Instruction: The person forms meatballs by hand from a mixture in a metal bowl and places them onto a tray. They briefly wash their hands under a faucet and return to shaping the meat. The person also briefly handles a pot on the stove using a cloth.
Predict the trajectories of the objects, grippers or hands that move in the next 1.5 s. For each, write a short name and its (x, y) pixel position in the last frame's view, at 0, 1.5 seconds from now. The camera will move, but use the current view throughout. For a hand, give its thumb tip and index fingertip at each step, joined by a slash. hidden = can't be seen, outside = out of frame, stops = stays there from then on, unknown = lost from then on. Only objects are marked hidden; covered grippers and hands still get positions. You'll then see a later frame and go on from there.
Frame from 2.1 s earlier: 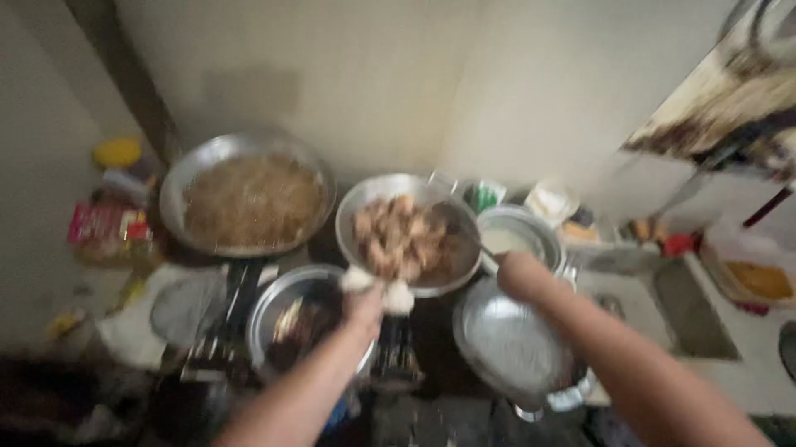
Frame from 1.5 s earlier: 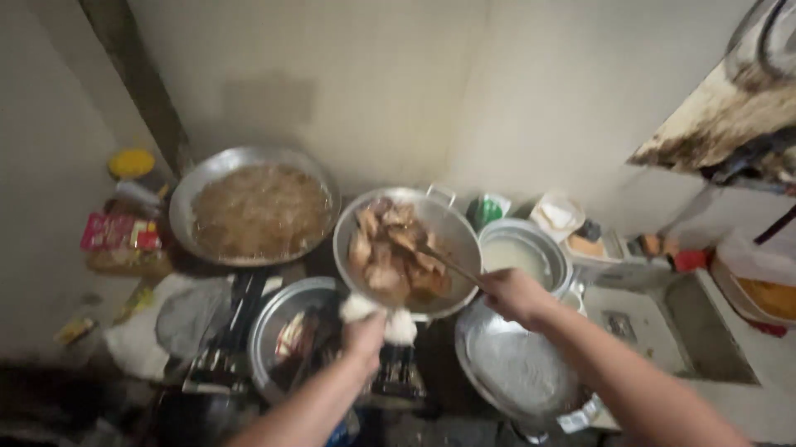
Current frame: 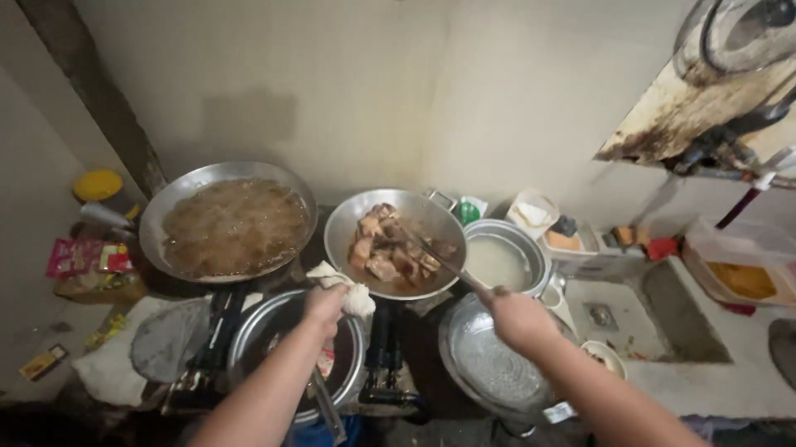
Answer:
white cloth: (342, 289) (155, 409)
long metal cooking spatula: (448, 266) (433, 300)
left hand: (357, 279)/(347, 281) (160, 412)/(164, 392)
right hand: (502, 309)/(477, 291) (485, 355)/(476, 331)

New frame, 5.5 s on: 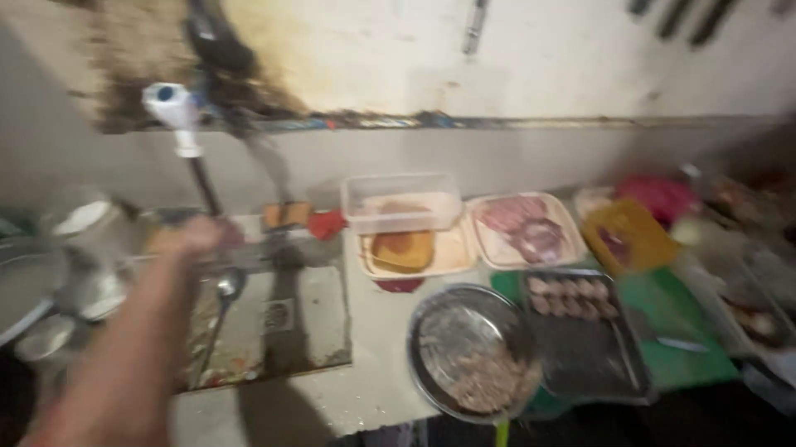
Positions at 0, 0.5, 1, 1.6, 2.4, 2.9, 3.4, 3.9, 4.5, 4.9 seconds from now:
raw meatball: hidden hidden hidden hidden hidden hidden (495, 360) (541, 363) hidden hidden

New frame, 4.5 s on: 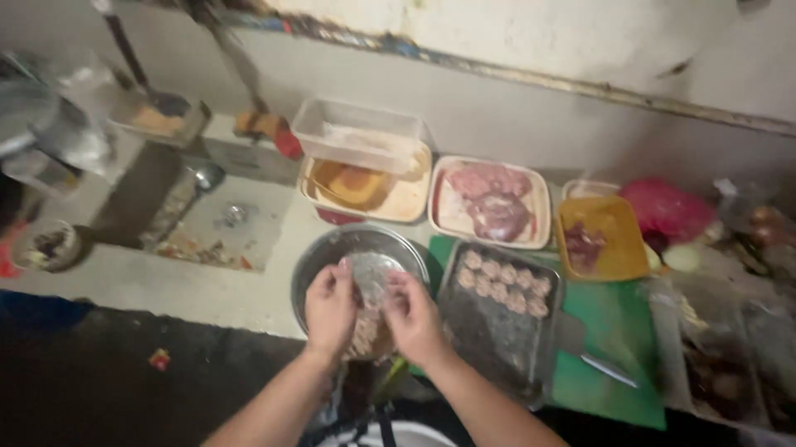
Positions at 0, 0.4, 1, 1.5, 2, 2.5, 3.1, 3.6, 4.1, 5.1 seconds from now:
raw meatball: hidden hidden hidden hidden (346, 338) (337, 319) hidden hidden (486, 295) (477, 304)
left hand: (353, 270)/(361, 280) (369, 269)/(403, 289) (384, 302)/(381, 286) (300, 333)/(296, 345) (317, 337)/(330, 352) (292, 312)/(301, 317) (366, 289)/(362, 275) (402, 301)/(407, 294) (338, 312)/(335, 302) (309, 332)/(322, 347)
right hand: (386, 291)/(382, 277) (399, 301)/(386, 302) (464, 300)/(463, 297) (447, 291)/(445, 277) (348, 349)/(350, 349) (340, 317)/(334, 307) (372, 260)/(350, 281) (421, 277)/(394, 285) (486, 309)/(480, 289) (345, 336)/(342, 322)

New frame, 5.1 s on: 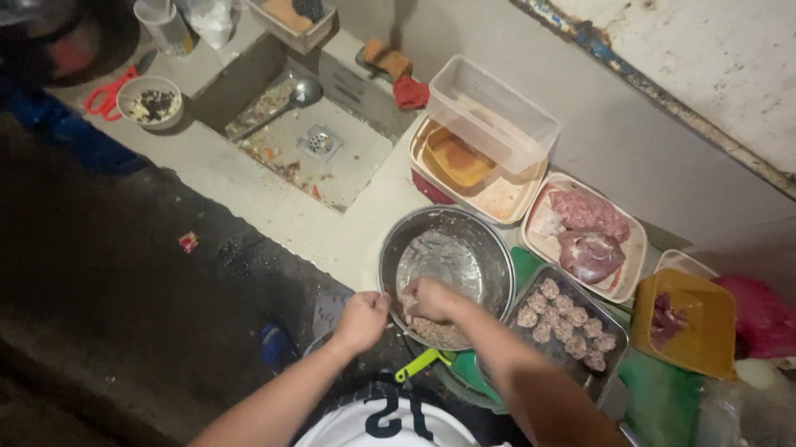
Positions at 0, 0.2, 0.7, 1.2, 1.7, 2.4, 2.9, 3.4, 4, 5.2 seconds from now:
raw meatball: (408, 300) (408, 297) (410, 287) (466, 296) (470, 290) hidden hidden (508, 337) (458, 317) (562, 345)
left hand: (384, 295)/(388, 313) (384, 298)/(387, 315) (382, 280)/(375, 285) (460, 271)/(470, 271) (479, 295)/(482, 283) (432, 258)/(433, 256) (445, 262)/(466, 278) (490, 286)/(501, 279) (461, 276)/(480, 293) (440, 292)/(438, 283)
right hand: (409, 310)/(407, 293) (396, 291)/(394, 279) (407, 298)/(403, 280) (467, 300)/(469, 275) (486, 314)/(476, 280) (465, 300)/(456, 295) (472, 287)/(457, 287) (527, 292)/(499, 321) (464, 315)/(462, 300) (556, 354)/(555, 336)

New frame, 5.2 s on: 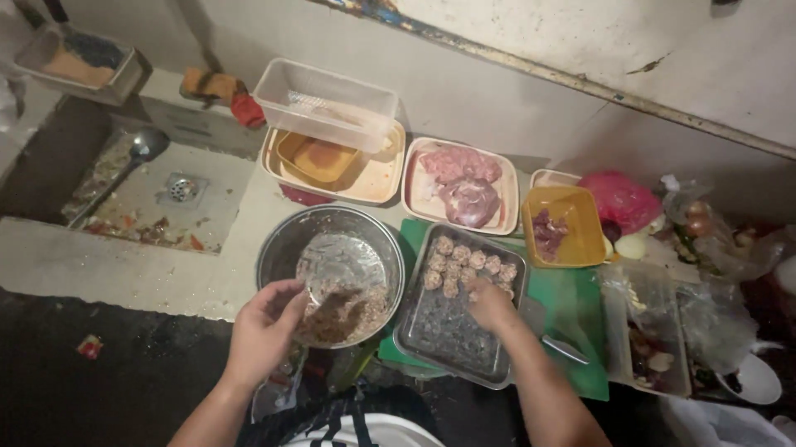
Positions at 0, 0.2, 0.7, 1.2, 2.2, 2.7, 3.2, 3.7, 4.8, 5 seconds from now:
raw meatball: hidden hidden hidden (299, 316) (333, 281) (334, 290) (344, 295) hidden (399, 319) (485, 302)
left hand: (302, 297)/(304, 288) (285, 309)/(287, 310) (274, 323)/(286, 338) (278, 323)/(290, 337) (323, 274)/(332, 266) (326, 282)/(329, 274) (336, 289)/(329, 289) (309, 250)/(326, 263) (393, 304)/(387, 289) (310, 284)/(309, 277)
right hand: (470, 303)/(466, 288) (464, 291)/(466, 280) (337, 301)/(344, 296) (299, 329)/(296, 320) (326, 297)/(331, 268) (326, 308)/(317, 280) (335, 303)/(324, 287) (326, 304)/(311, 280) (406, 272)/(387, 281) (473, 299)/(475, 291)

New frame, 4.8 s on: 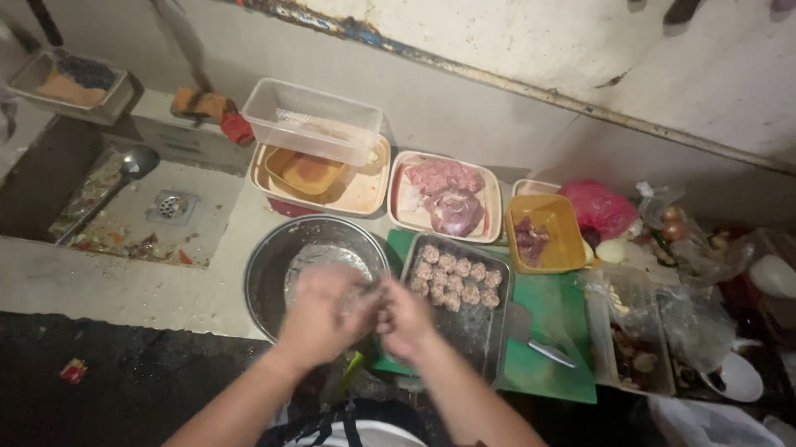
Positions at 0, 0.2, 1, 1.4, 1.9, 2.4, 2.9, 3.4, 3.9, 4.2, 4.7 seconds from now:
raw meatball: (383, 318) (469, 301) stops
raw meatball: hidden hidden hidden (308, 330) (293, 326) (285, 294) (307, 279) (297, 280) (325, 298) (340, 306) hidden
left hand: (374, 301)/(369, 288) (293, 286)/(292, 279) (232, 323)/(228, 324) (258, 323)/(269, 335) (256, 324)/(269, 338) (244, 294)/(251, 293) (298, 269)/(302, 269) (288, 266)/(295, 261) (275, 261)/(278, 280) (321, 284)/(319, 268) (392, 308)/(396, 311)
right hand: (388, 272)/(371, 282) (457, 298)/(459, 291) (474, 266)/(470, 261) (316, 336)/(303, 322) (301, 341)/(287, 333) (292, 300)/(283, 279) (300, 301)/(298, 268) (297, 300)/(299, 280) (326, 299)/(327, 302) (337, 265)/(333, 273) (397, 273)/(365, 285)

